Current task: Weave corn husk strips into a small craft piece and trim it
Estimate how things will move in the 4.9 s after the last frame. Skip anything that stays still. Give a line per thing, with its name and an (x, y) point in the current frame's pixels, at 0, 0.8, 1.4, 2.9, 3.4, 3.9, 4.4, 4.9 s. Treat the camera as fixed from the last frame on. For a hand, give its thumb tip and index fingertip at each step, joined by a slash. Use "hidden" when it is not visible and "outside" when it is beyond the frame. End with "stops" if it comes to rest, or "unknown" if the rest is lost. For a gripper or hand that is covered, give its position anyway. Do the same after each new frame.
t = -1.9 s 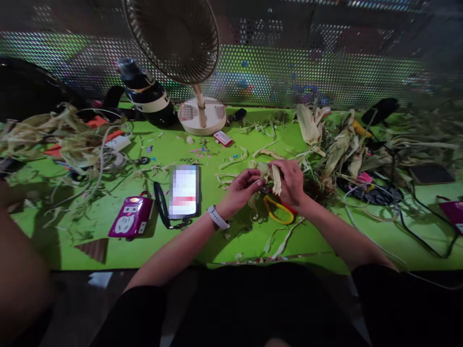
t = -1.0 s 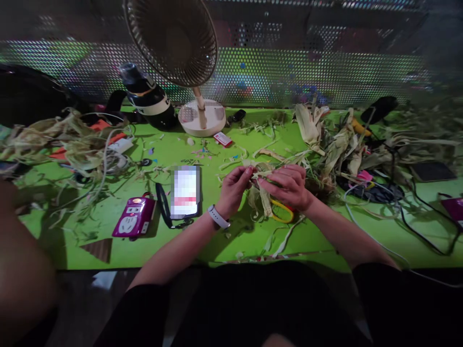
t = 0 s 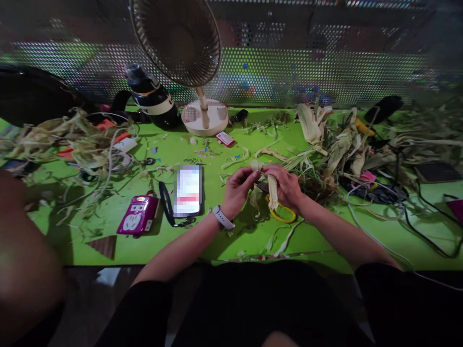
woven corn husk piece: (260, 174) (266, 174) (262, 171) (259, 172) (257, 171) (257, 176) (265, 181) (269, 180)
left hand: (260, 174)/(257, 172) (266, 180)/(262, 176) (264, 181)/(260, 176) (262, 178)/(259, 173) (256, 173)/(253, 169) (259, 176)/(257, 174) (271, 192)/(265, 183) (268, 191)/(265, 177)
right hand: (267, 178)/(262, 175) (267, 172)/(267, 169) (263, 170)/(266, 172) (266, 168)/(266, 171) (264, 175)/(263, 176) (268, 184)/(271, 184) (265, 171)/(264, 172) (267, 167)/(269, 170)

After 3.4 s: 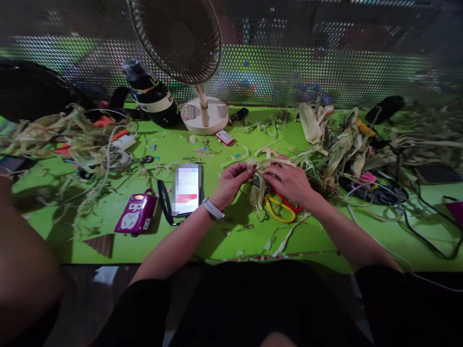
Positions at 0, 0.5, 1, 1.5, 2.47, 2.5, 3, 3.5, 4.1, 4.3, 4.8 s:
woven corn husk piece: (257, 171) (257, 175) (265, 180) (269, 179) (265, 180) (265, 180) (267, 179) (270, 181) (270, 178) (269, 178) (265, 176)
left hand: (256, 173)/(253, 169) (259, 176)/(256, 174) (271, 192)/(265, 183) (267, 191)/(264, 177) (264, 186)/(258, 181) (264, 186)/(258, 181) (264, 186)/(270, 182) (259, 183)/(266, 182) stops
right hand: (264, 175)/(262, 176) (268, 184)/(271, 184) (264, 171)/(264, 171) (267, 167)/(269, 169) (265, 171)/(267, 172) (265, 171)/(267, 172) (266, 171)/(267, 170) (311, 181)/(292, 167) (277, 174)/(278, 172) (277, 164)/(276, 164) (278, 172)/(263, 169)

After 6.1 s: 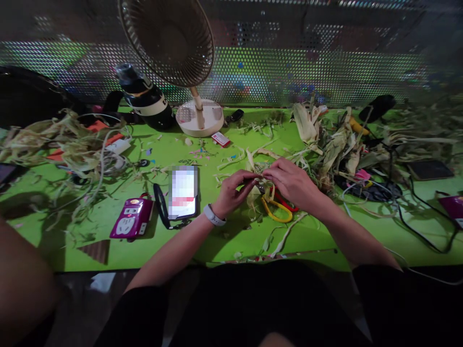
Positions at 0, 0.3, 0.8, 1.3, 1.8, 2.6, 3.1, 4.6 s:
left hand: (257, 183)/(258, 179) (257, 183)/(250, 177) (257, 182)/(255, 181) (258, 184)/(261, 178) (257, 184)/(261, 178) (259, 190)/(267, 182) (265, 193)/(259, 184) (254, 178)/(255, 174)
right hand: (269, 177)/(261, 176) (271, 178)/(261, 177) (271, 180)/(260, 180) (268, 180)/(263, 179) (272, 180)/(266, 184) (271, 185)/(265, 186) (274, 186)/(268, 186) (257, 175)/(258, 178)

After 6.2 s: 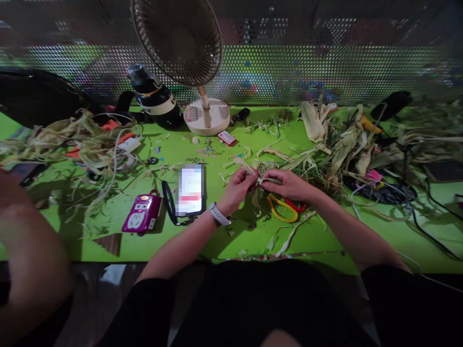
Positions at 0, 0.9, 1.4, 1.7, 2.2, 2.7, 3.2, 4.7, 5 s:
woven corn husk piece: (258, 177) (261, 175) (266, 180) (266, 177) (268, 177) (262, 179) (251, 174) (258, 175) (256, 175)
left hand: (263, 173)/(257, 177) (264, 176)/(260, 179) (271, 185)/(266, 185) (275, 189)/(271, 193) (280, 195)/(274, 198) (267, 180)/(264, 186) (251, 166)/(252, 171) (267, 180)/(267, 176) (264, 181)/(261, 179)
right hand: (261, 185)/(264, 188) (266, 171)/(268, 178) (266, 166)/(265, 174) (262, 172)/(264, 176) (265, 169)/(266, 176) (266, 167)/(273, 178) (253, 197)/(262, 200) (269, 179)/(269, 182) (273, 178)/(273, 182)

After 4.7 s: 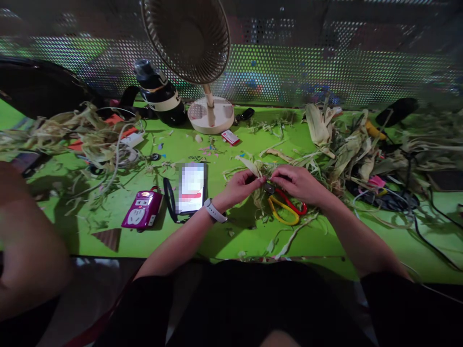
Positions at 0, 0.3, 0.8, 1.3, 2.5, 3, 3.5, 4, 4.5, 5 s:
left hand: (270, 181)/(270, 178) (266, 182)/(264, 180) (270, 188)/(271, 184) (276, 191)/(276, 191) (271, 190)/(268, 189) (263, 174)/(260, 174) (260, 169)/(261, 173) (266, 177)/(264, 180) (276, 202)/(270, 203) (280, 200)/(276, 204)
right hand: (272, 180)/(271, 183) (275, 180)/(275, 184) (272, 173)/(270, 183) (265, 177)/(265, 175) (268, 177)/(273, 182) (260, 183)/(264, 189) (265, 179)/(262, 183) (275, 162)/(273, 168) (256, 186)/(257, 193) (262, 177)/(267, 191)

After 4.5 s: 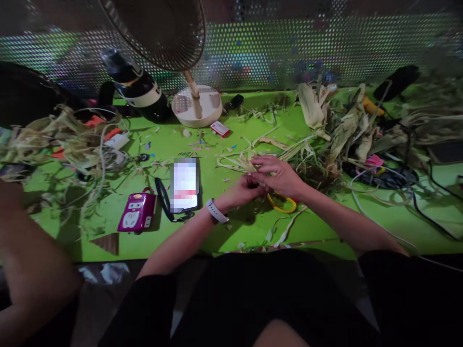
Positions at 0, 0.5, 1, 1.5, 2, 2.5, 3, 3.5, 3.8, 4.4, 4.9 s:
left hand: (270, 192)/(265, 194) (274, 190)/(270, 194) (268, 183)/(268, 188) (268, 188)/(266, 188) (259, 170)/(255, 175) (259, 170)/(257, 171) (250, 161)/(252, 163) (252, 163)/(251, 163) (253, 162)/(253, 162) (251, 162)/(248, 162) (263, 174)/(262, 168)
right hand: (248, 178)/(251, 184) (253, 168)/(260, 182) (256, 164)/(257, 175) (256, 164)/(254, 174) (264, 163)/(266, 166) (263, 167)/(270, 172) (255, 177)/(265, 182) (247, 183)/(248, 187) (245, 185)/(252, 189) (243, 193)/(254, 200) (268, 161)/(265, 162)

